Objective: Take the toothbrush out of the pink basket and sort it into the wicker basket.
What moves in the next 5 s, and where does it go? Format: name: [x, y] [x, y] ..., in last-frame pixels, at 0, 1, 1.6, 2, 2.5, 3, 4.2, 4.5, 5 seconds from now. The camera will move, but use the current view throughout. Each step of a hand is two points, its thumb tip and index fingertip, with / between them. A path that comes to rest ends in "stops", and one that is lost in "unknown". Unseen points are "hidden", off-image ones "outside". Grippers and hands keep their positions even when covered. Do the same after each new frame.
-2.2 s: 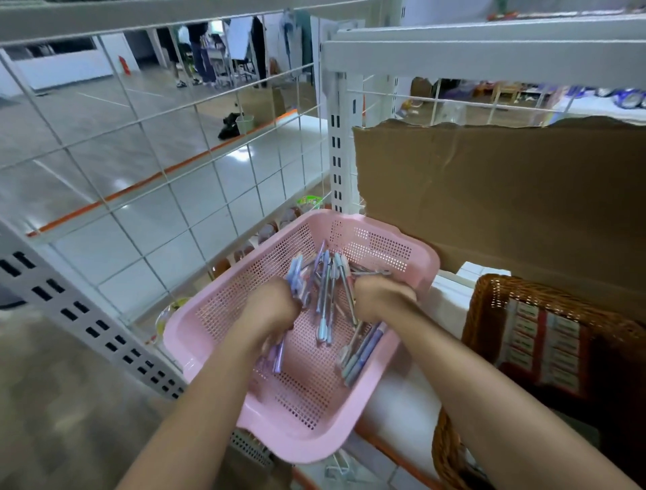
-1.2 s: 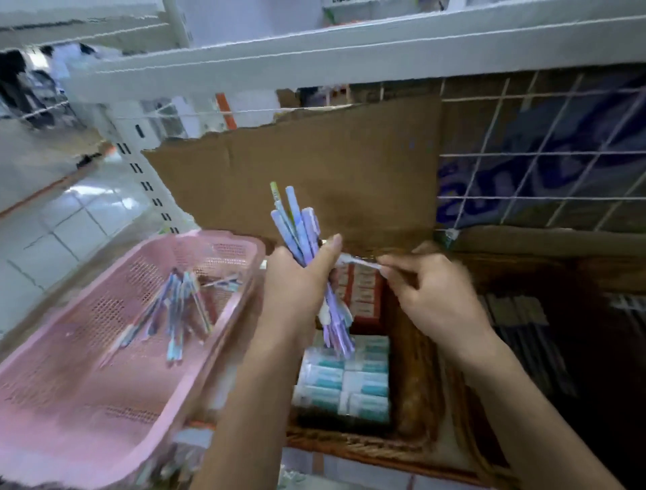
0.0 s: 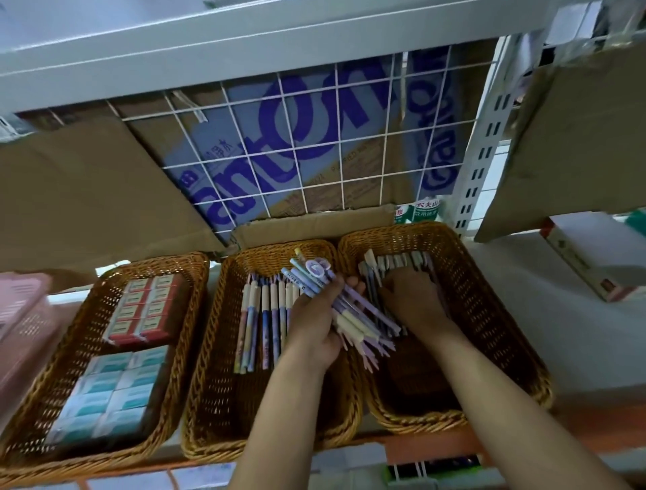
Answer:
bunch of pastel toothbrushes and pens: [338, 308] [334, 308] [330, 307] [334, 308] [330, 307] [328, 306] [311, 315] [262, 321] [206, 304]
purple round-headed toothbrush: [351, 295] [386, 284] hidden hidden hidden hidden hidden hidden hidden
lilac toothbrush: hidden [347, 297] [352, 270] [398, 278] hidden hidden hidden hidden hidden
light blue toothbrush: hidden hidden hidden [341, 292] [339, 286] [357, 277] hidden hidden hidden
purple and cream pen: hidden hidden hidden hidden hidden hidden [328, 303] [282, 318] [261, 256]
pink and yellow pen: hidden hidden hidden hidden hidden hidden [318, 307] [271, 320] [215, 305]
peach and yellow pen: hidden hidden hidden hidden hidden hidden [305, 298] [258, 302] [203, 289]
left hand: [344, 282]/[349, 279] [338, 282]/[343, 278] [334, 274]/[338, 271] [338, 284]/[341, 273] [332, 279]/[341, 275] [330, 279]/[338, 268] [314, 288]/[332, 281] [274, 294]/[292, 285] [218, 278]/[232, 269]
right hand: [384, 282]/[385, 287] [378, 282]/[389, 288] [361, 277]/[359, 286] [401, 276]/[405, 279] [355, 294]/[352, 292] [360, 288]/[345, 266] [338, 299]/[306, 281] [286, 311]/[267, 296] [265, 272]/[272, 274]

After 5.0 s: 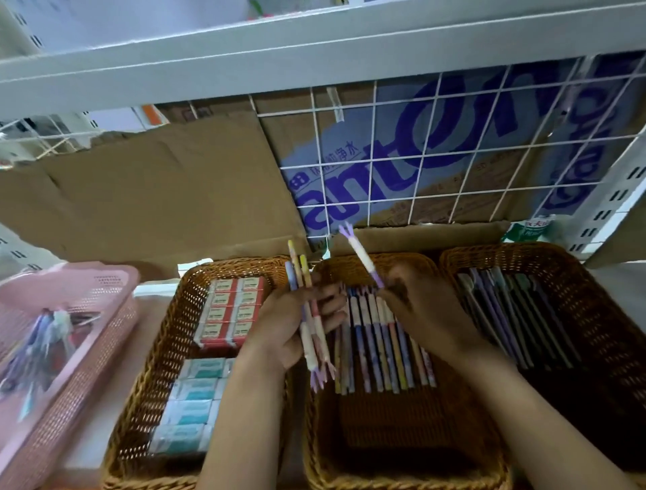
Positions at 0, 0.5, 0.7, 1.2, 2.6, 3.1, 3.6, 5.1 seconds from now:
bunch of pastel toothbrushes and pens: [308, 315] [311, 314] [317, 321] [307, 313] [321, 261] [378, 342] hidden hidden
purple and cream pen: [371, 269] [367, 332] hidden hidden hidden hidden hidden hidden
pink and yellow pen: [317, 316] [324, 307] [333, 310] [372, 293] hidden hidden hidden hidden
peach and yellow pen: [305, 298] [308, 289] [318, 295] [307, 290] [378, 339] hidden hidden hidden
left hand: [324, 288]/[332, 279] [324, 290]/[331, 281] [336, 295]/[347, 287] [312, 275]/[328, 268] [332, 254]/[341, 244] [376, 354]/[393, 344] [350, 327]/[370, 303] outside
right hand: [376, 287]/[383, 289] [349, 331]/[359, 331] [359, 297]/[349, 273] [402, 293]/[393, 291] [365, 335]/[373, 319] [405, 302]/[402, 296] [366, 299]/[357, 294] [53, 310]/[55, 315]

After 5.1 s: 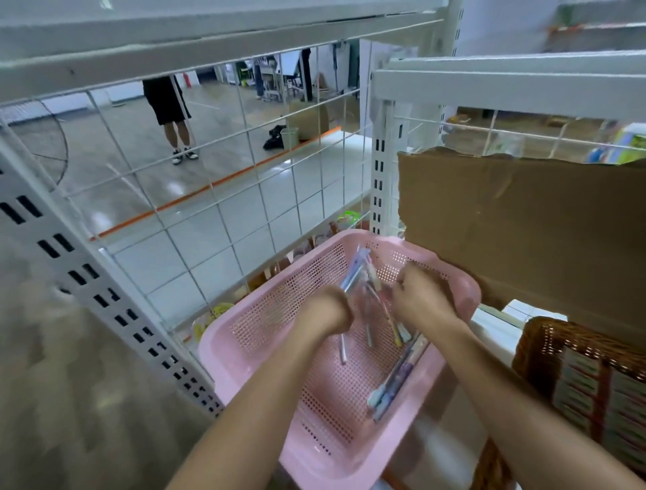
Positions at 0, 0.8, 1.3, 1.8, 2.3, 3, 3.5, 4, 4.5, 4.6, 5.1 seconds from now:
bunch of pastel toothbrushes: [349, 281] outside outside hidden hidden hidden hidden hidden hidden hidden hidden
left hand: [339, 309]/[337, 309] outside unknown
right hand: [395, 283]/[396, 288] outside outside unknown

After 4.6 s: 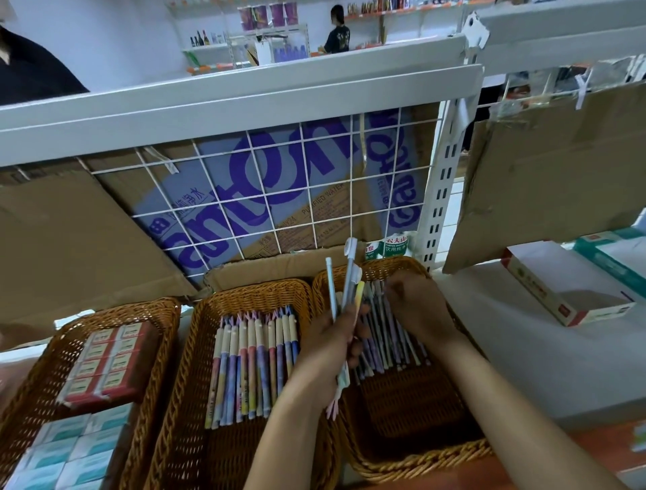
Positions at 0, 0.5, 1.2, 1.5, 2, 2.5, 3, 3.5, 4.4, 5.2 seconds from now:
bunch of pastel toothbrushes: [340, 323] [352, 330] [340, 332] [347, 333] [336, 329] [330, 327] [242, 320] [347, 308] hidden hidden
pale blue toothbrush: [351, 298] [377, 295] [396, 312] hidden hidden hidden hidden hidden hidden hidden
pale gray toothbrush: [346, 281] [366, 285] [356, 289] [376, 283] [411, 303] hidden hidden hidden hidden hidden
pink and yellow pen: [347, 343] [361, 351] [349, 347] [356, 351] [347, 344] [346, 343] [377, 279] [384, 306] [259, 355] hidden
left hand: [352, 302]/[370, 309] [367, 305]/[385, 334] [350, 305]/[373, 319] [362, 307]/[382, 332] [345, 311]/[368, 316] [345, 306]/[365, 317] [274, 295]/[286, 298] [338, 309]/[347, 298] [193, 370]/[203, 351] outside
right hand: [385, 283]/[385, 291] [367, 298]/[364, 304] [385, 272]/[390, 288] [372, 283]/[357, 277] [401, 272]/[409, 279] [356, 308]/[340, 304] [378, 300]/[380, 319] [381, 321]/[395, 343] [252, 359]/[253, 359] outside

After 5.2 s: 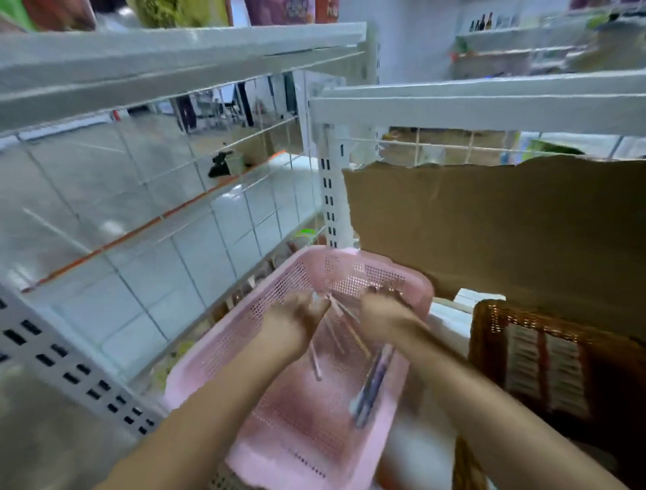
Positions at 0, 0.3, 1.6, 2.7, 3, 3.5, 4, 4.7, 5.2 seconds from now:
bunch of blue toothbrushes and pens: [363, 374] [363, 374] [329, 358] outside outside outside outside outside outside
left hand: [302, 322]/[326, 292] [332, 320]/[351, 284] [342, 354]/[343, 333] outside outside outside outside outside outside
right hand: [350, 308]/[363, 300] [353, 318]/[354, 317] [372, 304]/[358, 306] outside outside outside outside outside outside

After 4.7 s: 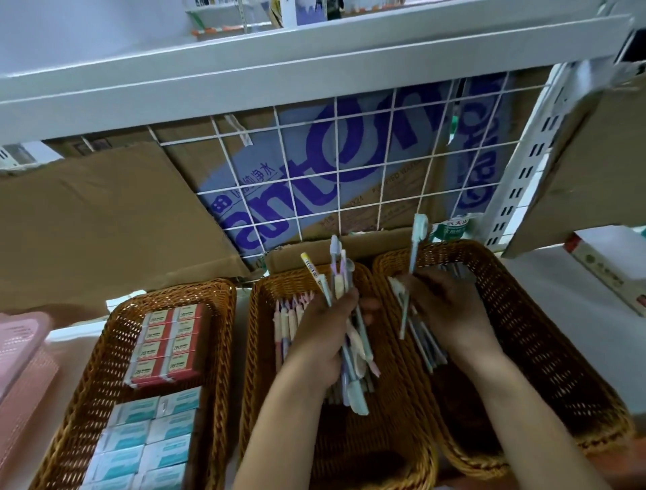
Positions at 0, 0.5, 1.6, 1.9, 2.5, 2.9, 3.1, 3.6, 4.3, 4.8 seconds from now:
bunch of blue toothbrushes and pens: [343, 328] [370, 324] [365, 327] [365, 330] [370, 332] [370, 335] [367, 335] [311, 326] [342, 325] [358, 334]
light blue toothbrush: [411, 275] [423, 318] hidden hidden hidden hidden hidden hidden hidden hidden
pale pink toothbrush: hidden hidden [380, 287] [405, 294] [443, 302] hidden hidden hidden hidden hidden
purple and cream pen: hidden hidden hidden [363, 299] [375, 302] [389, 300] [400, 294] [371, 310] hidden hidden
pale blue toothbrush: hidden hidden [356, 275] [364, 276] [375, 276] [383, 269] [387, 268] [320, 276] [423, 266] [428, 317]
pink and yellow pen: [335, 308] [361, 305] [359, 311] [360, 314] [367, 314] [369, 312] [370, 310] [313, 314] [345, 298] [363, 314]
left hand: [357, 288]/[365, 291] [386, 287]/[388, 291] [379, 289]/[388, 289] [379, 290]/[391, 290] [381, 291]/[396, 292] [383, 281]/[396, 293] [388, 281]/[396, 289] [320, 283]/[329, 293] [347, 283]/[367, 284] [364, 281]/[387, 298]
right hand: [404, 272]/[398, 281] [414, 300]/[419, 306] [393, 298]/[387, 298] [408, 294]/[395, 279] [438, 296]/[440, 302] [397, 283]/[379, 286] [404, 281]/[394, 280] [361, 283]/[361, 278] [422, 244]/[412, 251] [414, 268]/[399, 244]

